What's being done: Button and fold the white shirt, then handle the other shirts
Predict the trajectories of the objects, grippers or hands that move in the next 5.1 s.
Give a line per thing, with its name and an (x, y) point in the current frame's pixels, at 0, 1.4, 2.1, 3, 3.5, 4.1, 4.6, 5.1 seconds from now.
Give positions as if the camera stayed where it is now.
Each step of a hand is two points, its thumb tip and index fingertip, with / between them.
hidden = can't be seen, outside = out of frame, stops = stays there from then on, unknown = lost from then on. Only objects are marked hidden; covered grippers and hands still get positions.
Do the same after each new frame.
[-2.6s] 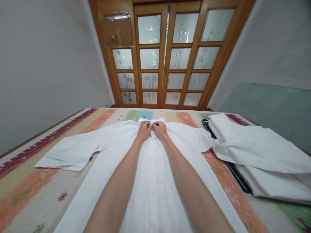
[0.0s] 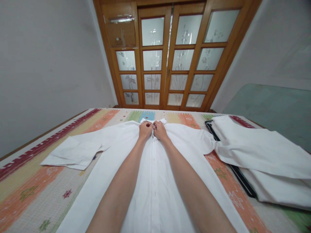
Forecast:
left hand: (151, 125)/(153, 126) (152, 127)/(156, 126) (151, 127)/(154, 126) (150, 128)/(150, 130) (144, 128)/(144, 124) (141, 128)/(141, 128) (144, 129)/(144, 126) (146, 129)/(145, 124)
right hand: (155, 128)/(152, 126) (155, 128)/(154, 127) (155, 127)/(154, 126) (156, 127)/(158, 126) (160, 126)/(159, 127) (162, 128)/(163, 126) (162, 132)/(166, 126) (161, 132)/(163, 127)

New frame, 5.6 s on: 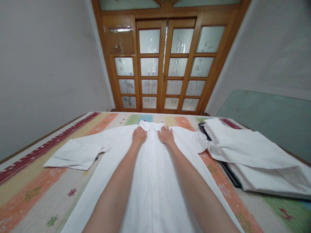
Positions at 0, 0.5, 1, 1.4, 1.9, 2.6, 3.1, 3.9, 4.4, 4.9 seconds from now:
white button-up shirt: (152, 168) (151, 168) (152, 169) (152, 170) (152, 169) (153, 183) (153, 194) (151, 204) (150, 201) (153, 184)
right hand: (159, 131)/(162, 127) (157, 131)/(160, 128) (161, 126)/(163, 126) (156, 130)/(164, 126) (158, 134)/(162, 128) (161, 150)/(162, 140) (158, 188)/(155, 164) outside outside (154, 213)/(162, 225)

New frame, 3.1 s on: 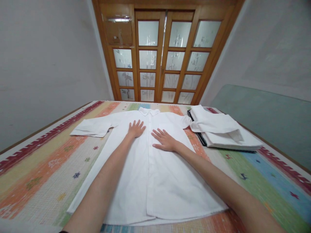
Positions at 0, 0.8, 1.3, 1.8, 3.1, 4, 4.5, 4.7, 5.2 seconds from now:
white button-up shirt: (150, 153) (148, 153) (148, 151) (150, 150) (147, 147) stops
right hand: (153, 146)/(151, 134) (159, 204)/(144, 183) (154, 221)/(140, 217) (150, 151)/(155, 159) (148, 121)/(150, 120) (153, 121)/(151, 123) stops

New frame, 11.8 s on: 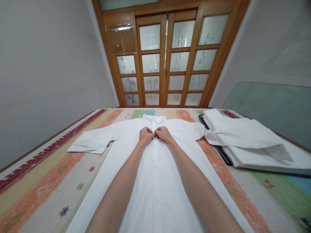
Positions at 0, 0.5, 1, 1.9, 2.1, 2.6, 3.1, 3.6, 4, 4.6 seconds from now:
right hand: (156, 133)/(154, 135) (155, 135)/(154, 135) (155, 134)/(154, 135) (155, 134)/(155, 135) (155, 134)/(155, 135) (155, 132)/(155, 136) (156, 133)/(155, 134) (156, 132)/(155, 135) (157, 130)/(155, 130) (157, 132)/(157, 127)

